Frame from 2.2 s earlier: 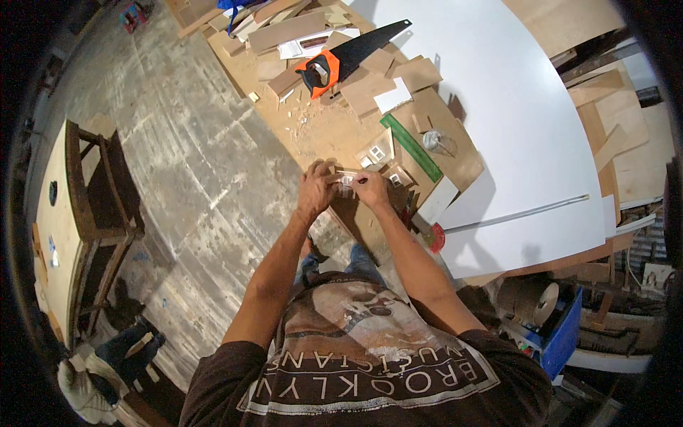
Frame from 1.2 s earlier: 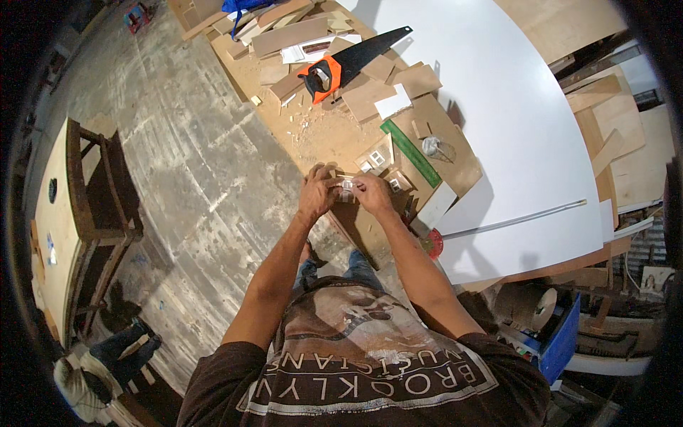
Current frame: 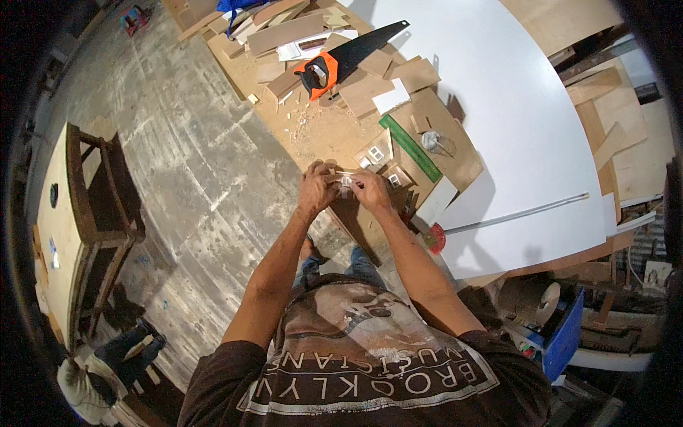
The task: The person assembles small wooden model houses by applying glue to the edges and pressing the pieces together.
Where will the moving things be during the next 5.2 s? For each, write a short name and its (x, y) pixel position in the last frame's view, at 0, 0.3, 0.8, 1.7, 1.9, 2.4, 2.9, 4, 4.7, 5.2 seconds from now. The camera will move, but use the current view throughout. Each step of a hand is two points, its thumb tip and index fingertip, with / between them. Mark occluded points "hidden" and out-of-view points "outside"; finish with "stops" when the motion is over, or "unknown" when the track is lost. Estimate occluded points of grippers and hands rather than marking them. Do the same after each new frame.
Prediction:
left hand: (339, 188)/(340, 178) (339, 188)/(339, 177) (337, 188)/(340, 178) (335, 190)/(341, 183) (336, 189)/(340, 181) (338, 185)/(340, 178) (338, 186)/(341, 178) (336, 180)/(339, 174) (338, 206)/(344, 198) (336, 208)/(342, 201)

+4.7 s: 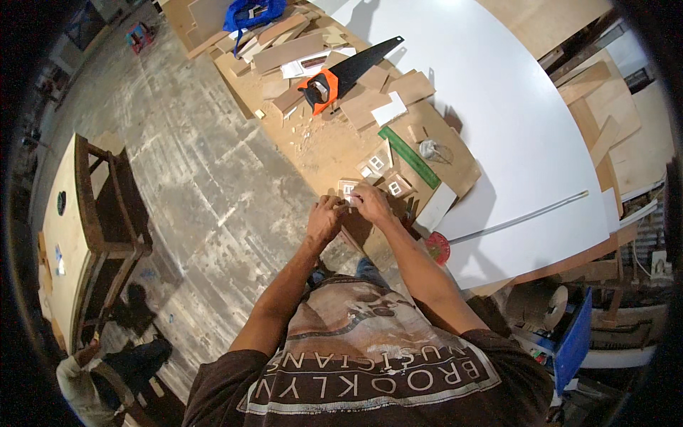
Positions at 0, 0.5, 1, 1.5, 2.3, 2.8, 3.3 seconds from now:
small wooden model house: (348, 191) (347, 191) (345, 192) (347, 191) (347, 192) (346, 191) (335, 176)
left hand: (342, 215)/(347, 207) (340, 216)/(346, 209) (340, 215)/(345, 208) (340, 213)/(346, 207) (332, 211)/(320, 211) (340, 199)/(341, 167) (327, 180)/(333, 149)
right hand: (355, 197)/(355, 193) (355, 198)/(355, 196) (359, 198)/(355, 194) (359, 196)/(358, 194) (394, 257)/(398, 257) (391, 264)/(395, 258) (389, 223)/(402, 209)

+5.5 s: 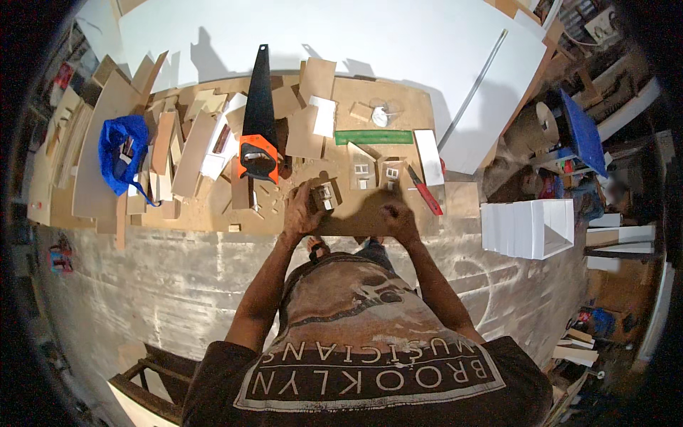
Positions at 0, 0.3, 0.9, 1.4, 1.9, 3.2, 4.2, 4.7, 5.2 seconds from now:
small wooden model house: (324, 196) (324, 197) (319, 209) (320, 216) (317, 220) (357, 183) stops
thin wooden glue stick: (391, 114) (391, 114) (384, 114) (379, 115) (378, 116) (380, 162) (379, 158) (380, 159) (376, 168)
left hand: (324, 211)/(311, 178) (321, 211)/(310, 175) (329, 217)/(303, 190) (335, 225)/(299, 204) (335, 225)/(298, 204) (371, 202)/(333, 157) (374, 200)/(354, 164) stops
right hand: (380, 212)/(380, 205) (401, 164)/(401, 158) (384, 113)/(385, 114) (376, 112)/(380, 111) (381, 112)/(384, 113) (393, 162)/(386, 161) (396, 156)/(389, 158) (396, 159)/(388, 161) (389, 168)/(382, 168)

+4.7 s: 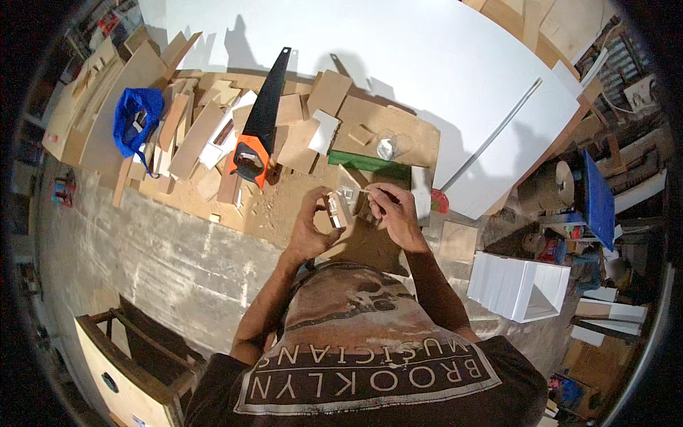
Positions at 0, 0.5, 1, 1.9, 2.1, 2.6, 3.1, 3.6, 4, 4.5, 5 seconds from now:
small wooden model house: (336, 209) (335, 210) (319, 212) (311, 216) (314, 209) (331, 197) (329, 196) (326, 197) (314, 210) (300, 218) (318, 185)
thin wooden glue stick: (357, 190) (352, 199) (400, 151) (391, 144) (403, 145) (381, 167) (353, 192) (359, 190) (410, 148) (398, 149) (405, 156)
left hand: (341, 228)/(329, 191) (340, 228)/(328, 191) (325, 227)/(312, 198) (322, 229)/(303, 199) (328, 224)/(309, 194) (343, 214)/(323, 181) (343, 214)/(320, 179) (338, 215)/(314, 181) (328, 223)/(305, 195) (320, 232)/(293, 206) (332, 199)/(310, 171)
right hand: (374, 194)/(367, 194) (367, 201)/(360, 199) (405, 152)/(403, 153) (397, 139)/(397, 141) (410, 139)/(411, 140) (395, 171)/(392, 170) (370, 197)/(365, 194) (377, 193)/(372, 189) (415, 146)/(415, 147) (404, 144)/(403, 145) (415, 159)/(412, 158)

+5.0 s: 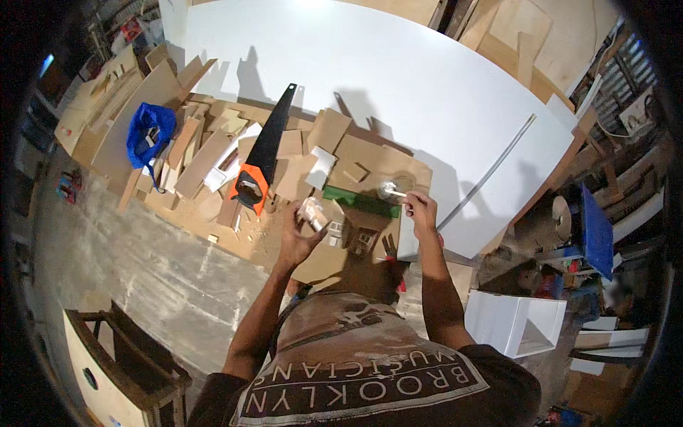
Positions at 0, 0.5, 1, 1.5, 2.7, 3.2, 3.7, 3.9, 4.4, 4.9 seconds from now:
small wooden model house: (313, 216) (326, 213) (308, 221) (307, 214) (313, 229) (318, 226) (289, 235) (295, 239) (305, 232) (313, 227)
thin wooden glue stick: (396, 193) (347, 211) (333, 225) (330, 220) (378, 199) (397, 190) stops
left hand: (325, 230)/(306, 202) (335, 226)/(320, 202) (320, 235)/(304, 211) (320, 225)/(305, 205) (309, 236)/(316, 216) (310, 235)/(321, 214) (291, 243)/(292, 220) (296, 248)/(300, 225) (303, 240)/(310, 221) (311, 239)/(312, 209)
right hand: (407, 197)/(405, 196) (361, 217)/(359, 212) (347, 230)/(345, 228) (344, 224)/(343, 221) (378, 210)/(381, 199) (348, 245)/(357, 222) (335, 249)/(344, 205) (350, 225)/(366, 196) (405, 240)/(422, 236) (417, 235)/(431, 229)

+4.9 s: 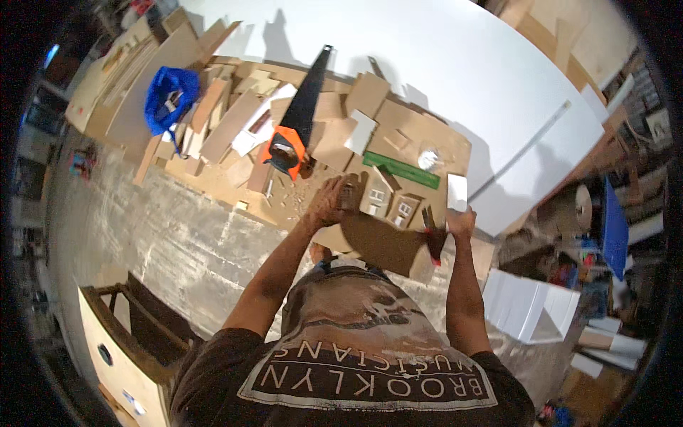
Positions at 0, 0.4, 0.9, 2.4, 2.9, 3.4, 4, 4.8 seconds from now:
small wooden model house: (349, 195) (344, 197) (344, 197) (344, 197) (339, 206) stops
wooden model house with long sloped roof: (378, 195) (378, 195) (378, 195) (378, 195) (378, 195) (378, 195) (368, 203) (365, 202)
flat brown wooden strip: (259, 175) (256, 168) (238, 180) (354, 220) stops
left hand: (344, 208)/(346, 176) (269, 185)/(260, 179) (239, 206)/(235, 198) (338, 228)/(323, 218) (336, 221)/(326, 215) (336, 219)/(335, 219) (338, 218)/(329, 214) (334, 219)/(321, 213)
right hand: (448, 207)/(462, 203) (452, 208)/(465, 203) (426, 223)/(439, 214) (356, 188)/(345, 179) (351, 196)/(341, 193) (376, 184)/(375, 160) (373, 214)/(363, 176) (377, 211)/(383, 206)

